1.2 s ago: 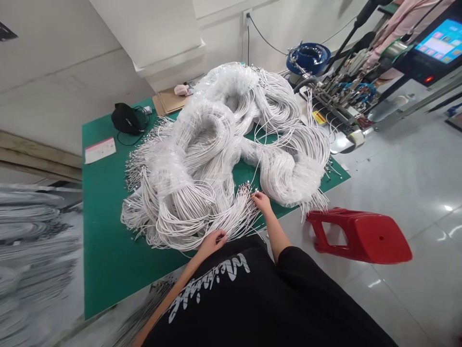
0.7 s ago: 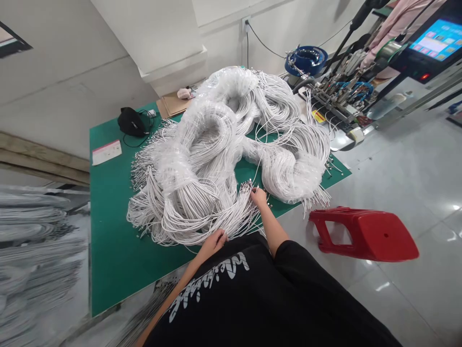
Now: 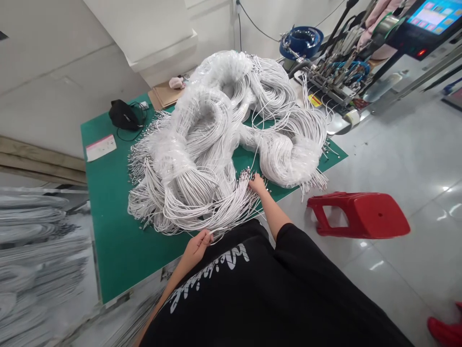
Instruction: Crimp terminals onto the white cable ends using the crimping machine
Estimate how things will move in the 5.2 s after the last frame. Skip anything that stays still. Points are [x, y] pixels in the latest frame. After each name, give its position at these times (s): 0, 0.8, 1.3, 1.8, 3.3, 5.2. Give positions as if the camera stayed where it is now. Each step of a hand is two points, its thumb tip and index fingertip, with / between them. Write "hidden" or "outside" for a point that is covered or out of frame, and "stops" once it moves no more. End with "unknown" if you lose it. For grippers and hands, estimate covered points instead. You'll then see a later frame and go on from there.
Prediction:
left hand: [210, 235]/[211, 242] [215, 239]/[217, 240] [227, 239]/[228, 245] [221, 238]/[224, 242] [221, 236]/[227, 237] [202, 244]/[211, 235]
right hand: [250, 183]/[251, 177] [257, 184]/[258, 185] [265, 188]/[265, 192] [277, 174]/[276, 178] [227, 234]/[233, 234] [233, 217]/[238, 225]

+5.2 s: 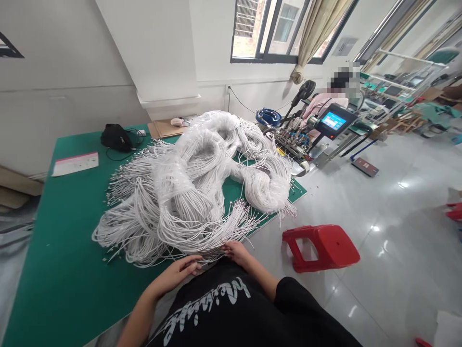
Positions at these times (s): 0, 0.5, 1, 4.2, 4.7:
plastic-wrapped white cable bundle: [182, 181] [182, 181] [188, 181] hidden [218, 123]
left hand: [196, 262]/[202, 256] [176, 205]/[177, 200] [182, 214]/[183, 204] [212, 186]/[209, 166] [186, 141]/[170, 142]

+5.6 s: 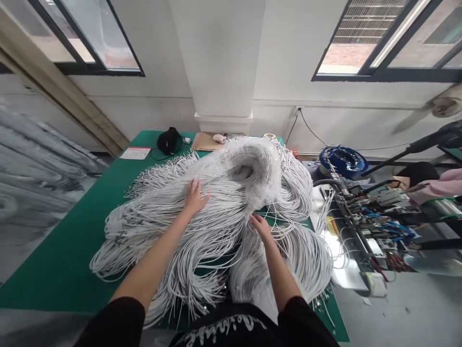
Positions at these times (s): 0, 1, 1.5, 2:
plastic-wrapped white cable bundle: [242, 178] [263, 191] [262, 170] [253, 180]
left hand: [209, 195]/[201, 182] [248, 259]/[264, 256] [216, 280]/[235, 267] unknown
right hand: [249, 216]/[249, 218] [266, 179]/[264, 183] [266, 147]/[268, 143] [267, 158]/[268, 155]

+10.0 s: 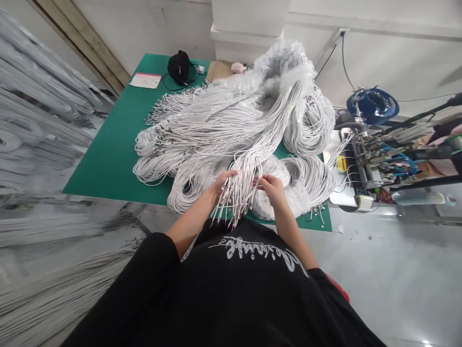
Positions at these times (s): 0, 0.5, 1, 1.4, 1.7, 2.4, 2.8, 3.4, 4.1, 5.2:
right hand: [258, 178]/[257, 180] [265, 173]/[267, 179] [268, 176]/[266, 176] [272, 175]/[269, 177] [271, 180]/[267, 183] [272, 195]/[273, 198] [278, 195]/[275, 196] [276, 198]/[270, 190] [248, 203]/[249, 211] [243, 207]/[248, 210]

